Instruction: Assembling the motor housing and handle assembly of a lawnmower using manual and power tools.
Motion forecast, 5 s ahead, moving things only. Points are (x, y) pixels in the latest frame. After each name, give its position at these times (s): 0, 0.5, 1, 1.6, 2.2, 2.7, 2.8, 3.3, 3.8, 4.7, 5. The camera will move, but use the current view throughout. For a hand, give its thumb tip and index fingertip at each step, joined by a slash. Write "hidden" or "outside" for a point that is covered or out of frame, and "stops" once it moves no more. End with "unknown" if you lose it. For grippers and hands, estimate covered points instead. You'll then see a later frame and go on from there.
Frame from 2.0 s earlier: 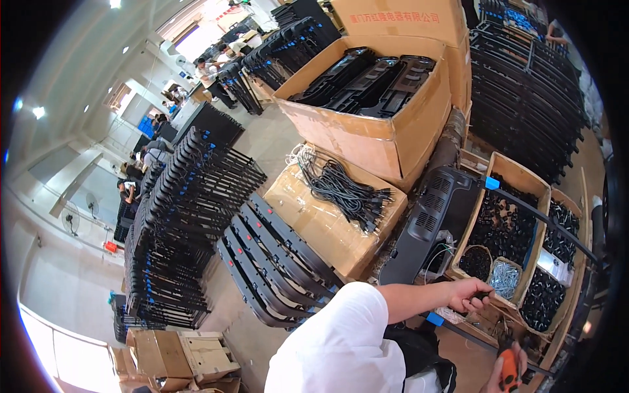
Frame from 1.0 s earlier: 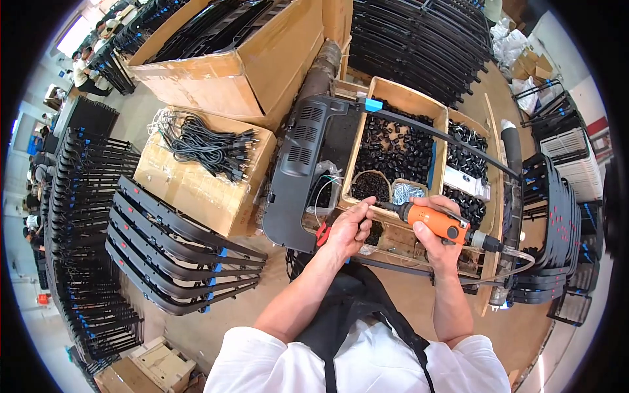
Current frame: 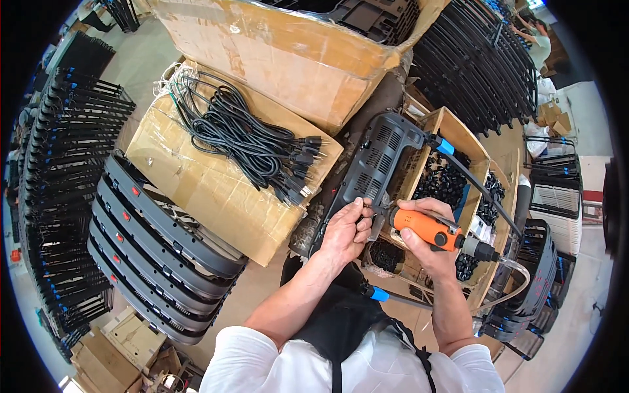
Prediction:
orange pneumatic screwdriver: (430, 229) (423, 208) (406, 198) (402, 193) (404, 194) (406, 188) (403, 186) (394, 185) (387, 188) (393, 185) (391, 182)
left hand: (357, 198)/(367, 200) (331, 238)/(344, 238) (331, 235)/(319, 225) (333, 236)/(322, 225) (334, 238)/(325, 230) (333, 234)/(325, 221) (334, 232)/(325, 221) (334, 231)/(325, 220) (335, 232)/(327, 221) stops
right hand: (403, 234)/(419, 205) (401, 214)/(415, 183) (380, 207)/(388, 175) (377, 200)/(381, 175) (379, 200)/(389, 172) (381, 195)/(389, 166) (378, 194)/(386, 166) (370, 191)/(374, 167) (363, 194)/(366, 167) (373, 194)/(377, 167) (369, 192)/(373, 164)

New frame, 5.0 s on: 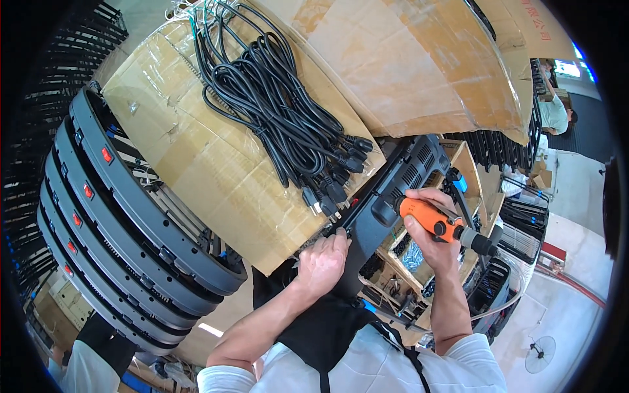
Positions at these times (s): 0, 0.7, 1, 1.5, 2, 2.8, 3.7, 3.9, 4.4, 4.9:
orange pneumatic screwdriver: (433, 219) (428, 214) (425, 213) (421, 214) (444, 290) (410, 346) (385, 349) (387, 350) (387, 351) (394, 351)
handful of small black screws: hidden hidden hidden hidden (335, 297) (337, 328) hidden hidden (331, 312) hidden
left hand: (348, 243)/(341, 233) (348, 242)/(341, 233) (348, 241)/(341, 232) (345, 240)/(338, 229) (342, 277)/(352, 280) (347, 313)/(353, 314) (339, 296)/(347, 301) (341, 298)/(348, 303) (340, 296)/(348, 302) (333, 300)/(338, 311)
right hand: (408, 221)/(420, 194) (401, 217)/(412, 188) (400, 215)/(408, 190) (395, 215)/(405, 191) (426, 291)/(446, 266) (398, 348)/(414, 333) (368, 346)/(385, 335) (369, 348)/(388, 336) (369, 349)/(389, 337) (377, 348)/(396, 336)

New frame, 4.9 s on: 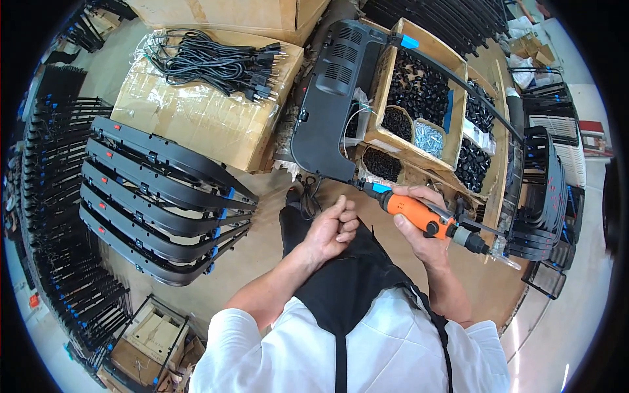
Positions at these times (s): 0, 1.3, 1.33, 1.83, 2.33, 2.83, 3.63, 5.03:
orange pneumatic screwdriver: (421, 216) (386, 187) (387, 187) (398, 187) (404, 200) (386, 205) (357, 185) (358, 149)
handful of small black screws: hidden (297, 194) (301, 197) hidden hidden hidden (326, 210) (319, 163)
left hand: (339, 194)/(351, 206) (286, 175)/(298, 174) (291, 178)/(303, 177) (329, 191)/(340, 199) (326, 184)/(339, 190) (326, 180)/(339, 186) (326, 192)/(337, 195) (307, 144)/(319, 144)
right hand: (396, 219)/(409, 192) (367, 197)/(364, 177) (368, 197)/(365, 177) (375, 197)/(375, 172) (380, 207)/(386, 177) (364, 213)/(369, 183) (338, 192)/(337, 171) (333, 158)/(334, 127)

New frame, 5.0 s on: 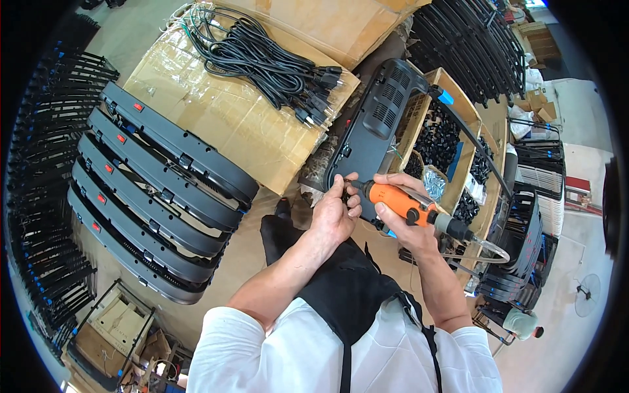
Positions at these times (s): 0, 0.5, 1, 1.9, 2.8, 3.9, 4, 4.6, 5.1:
orange pneumatic screwdriver: (403, 205) (377, 176) (373, 176) (480, 158) (482, 118) (471, 84) (468, 83) (457, 78) (475, 86)
handful of small black screws: (346, 198) (349, 216) (348, 216) hidden (423, 120) (429, 123) (427, 127) (420, 116) (413, 107)
left hand: (337, 177)/(350, 180) (344, 190)/(352, 198) (348, 194)/(359, 198) (400, 147)/(407, 149) (417, 101)/(425, 105) (424, 108)/(432, 113) (423, 112)/(431, 117) (417, 109)/(423, 119) (408, 89)/(416, 95)
right hand: (378, 208)/(386, 180) (355, 181)/(358, 159) (352, 183)/(352, 161) (465, 159)/(472, 138) (468, 117)/(473, 101) (461, 83)/(462, 72) (456, 81)/(458, 71) (444, 82)/(445, 73) (462, 85)/(461, 71)

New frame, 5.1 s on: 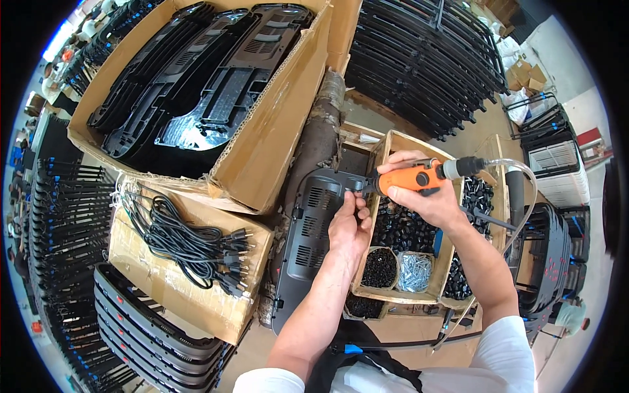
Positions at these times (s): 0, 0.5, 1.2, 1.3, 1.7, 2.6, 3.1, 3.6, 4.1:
orange pneumatic screwdriver: (414, 178) (408, 169) (383, 152) (380, 150) (361, 150) (374, 178) (340, 181) (316, 171) (389, 203)
handful of small black screws: (357, 213) (353, 207) (363, 212) (362, 221) (352, 219) (330, 215) (322, 210) (345, 258) (331, 302)
left hand: (346, 192)/(358, 195) (346, 180)/(354, 184) (348, 192)/(364, 197) (351, 200)/(364, 203) (345, 216)/(357, 216) (317, 196)/(326, 194) (306, 193)/(314, 189) (333, 240)/(345, 241) (329, 285)/(337, 289)
right hand: (390, 191)/(390, 161) (386, 183)/(386, 154) (361, 166)/(365, 138) (357, 165)/(361, 138) (345, 168)/(344, 151) (351, 194)/(350, 160) (319, 197)/(318, 166) (301, 193)/(301, 176) (353, 222)/(361, 184)

